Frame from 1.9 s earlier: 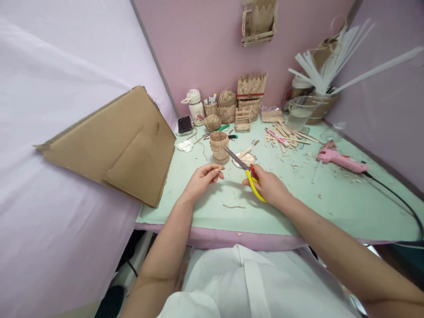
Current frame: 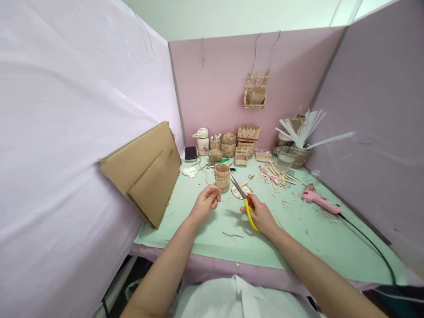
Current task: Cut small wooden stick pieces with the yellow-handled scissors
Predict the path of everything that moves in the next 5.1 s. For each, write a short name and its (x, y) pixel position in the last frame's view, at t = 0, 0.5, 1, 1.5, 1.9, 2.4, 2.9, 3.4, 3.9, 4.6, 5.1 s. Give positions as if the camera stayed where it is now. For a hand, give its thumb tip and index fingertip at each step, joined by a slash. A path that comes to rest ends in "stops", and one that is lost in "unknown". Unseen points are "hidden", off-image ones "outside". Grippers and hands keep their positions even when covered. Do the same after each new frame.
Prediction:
yellow and red handled scissors: (245, 199) (239, 196) (232, 196) (231, 200) (235, 203) (238, 205) (254, 199) (256, 198) (255, 200) (267, 185) (261, 177)
small wooden stick piece: (218, 192) (215, 189) (214, 190) (213, 194) (221, 198) (227, 201) (242, 195) (244, 196) (243, 198) (239, 196) (236, 191)
left hand: (219, 191)/(220, 191) (217, 189)/(218, 191) (214, 189)/(214, 189) (214, 188)/(212, 190) (222, 193)/(221, 193) (228, 196)/(227, 195) (249, 189)/(244, 191) (250, 190)/(246, 192) (247, 193)/(245, 194) (243, 191)/(241, 191) (241, 187)/(238, 186)
right hand: (243, 206)/(249, 205) (235, 205)/(243, 206) (229, 205)/(235, 203) (230, 207)/(236, 202) (232, 212)/(238, 206) (234, 215)/(242, 215) (249, 204)/(257, 215) (251, 197)/(258, 213) (249, 200)/(262, 214) (263, 181)/(269, 197) (254, 179)/(255, 186)

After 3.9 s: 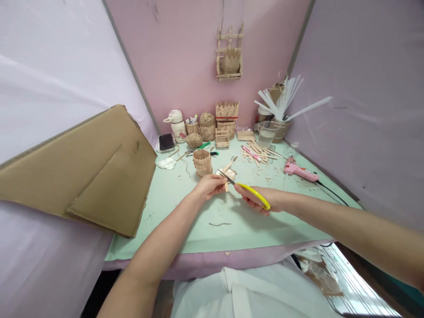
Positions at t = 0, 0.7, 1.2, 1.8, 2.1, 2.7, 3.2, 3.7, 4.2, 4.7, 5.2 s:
yellow and red handled scissors: (238, 185) (250, 168) (242, 160) (229, 177) (228, 179) (228, 180) (228, 180) (228, 182) (228, 182) (228, 184) (229, 180)
small wooden stick piece: (227, 185) (221, 183) (217, 180) (212, 173) (214, 177) (215, 177) (215, 178) (214, 177) (211, 176) stops
left hand: (230, 179)/(228, 181) (225, 178)/(223, 178) (221, 175)/(219, 173) (214, 173)/(213, 170) (216, 176)/(216, 174) (217, 176)/(217, 175) (217, 177)/(218, 177) (215, 177)/(216, 176) (212, 178)/(214, 176) (207, 178)/(209, 176) (209, 176)/(209, 173)
right hand: (232, 187)/(247, 199) (244, 165)/(253, 180) (235, 163)/(238, 170) (227, 187)/(230, 181) (225, 189)/(229, 183) (225, 189)/(228, 181) (224, 190)/(229, 183) (224, 190)/(231, 185) (224, 192)/(230, 184) (223, 194)/(230, 187) (227, 189)/(231, 183)

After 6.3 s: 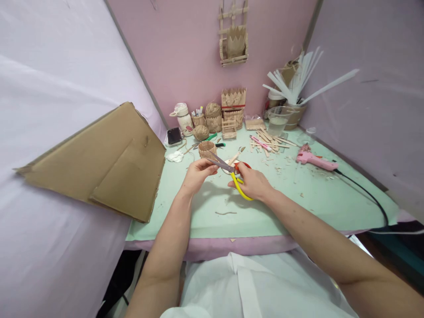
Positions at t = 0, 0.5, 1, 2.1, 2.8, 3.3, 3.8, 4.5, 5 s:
yellow and red handled scissors: (234, 171) (234, 173) (233, 175) (233, 174) (236, 169) (243, 159) (246, 158) (234, 170) (233, 170)
small wooden stick piece: (217, 167) (217, 167) (215, 167) (214, 167) (215, 165) (221, 166) (233, 179) (222, 170) (222, 170)
left hand: (218, 167)/(219, 165) (218, 168)/(220, 165) (216, 168)/(217, 167) (212, 170)/(216, 166) (215, 166)/(214, 164) (222, 164)/(223, 168) (240, 178)/(237, 178) (224, 165)/(222, 163) (224, 166)/(222, 163)
right hand: (230, 181)/(235, 171) (231, 181)/(236, 174) (230, 183)/(236, 179) (231, 184)/(237, 177) (233, 177)/(240, 175) (234, 170)/(244, 170) (234, 172)/(242, 168) (231, 179)/(237, 174) (230, 179)/(236, 174)

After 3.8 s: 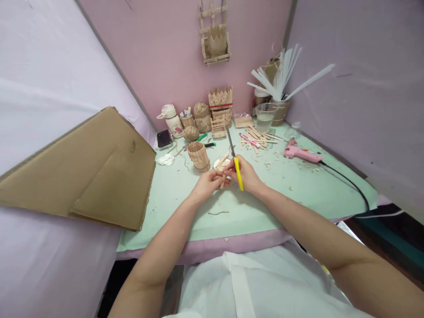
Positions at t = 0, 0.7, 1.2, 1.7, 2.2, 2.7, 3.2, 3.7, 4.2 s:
yellow and red handled scissors: (235, 157) (224, 170) (223, 170) (223, 171) (225, 170) (225, 170) (224, 172) (224, 173) (225, 176)
small wooden stick piece: (223, 179) (212, 171) (211, 171) (211, 172) (209, 170) (208, 170) (208, 171) (206, 172) (201, 178)
left hand: (230, 177)/(228, 178) (213, 166)/(211, 164) (212, 167)/(211, 164) (212, 167)/(211, 164) (211, 168)/(210, 166) (210, 167)/(211, 164) (209, 168)/(210, 166) (209, 171)/(209, 169) (206, 176)/(208, 174)
right hand: (224, 172)/(231, 167) (222, 179)/(227, 174) (221, 179)/(227, 173) (220, 179)/(229, 176) (221, 179)/(228, 175) (221, 179)/(228, 174) (221, 181)/(229, 178) (221, 183)/(229, 181) (223, 185)/(229, 184)

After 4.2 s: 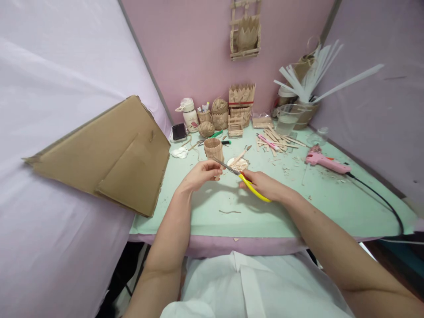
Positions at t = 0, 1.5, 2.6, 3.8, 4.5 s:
yellow and red handled scissors: (240, 175) (244, 167) (262, 152) stops
small wooden stick piece: (217, 174) (213, 173) (238, 172) (240, 173) (243, 177)
left hand: (222, 172)/(224, 171) (218, 168)/(219, 168) (242, 176)/(235, 162) (244, 177)/(237, 168) (247, 178)/(245, 176)
right hand: (238, 184)/(243, 184) (241, 176)/(249, 176) (245, 168)/(252, 165) stops

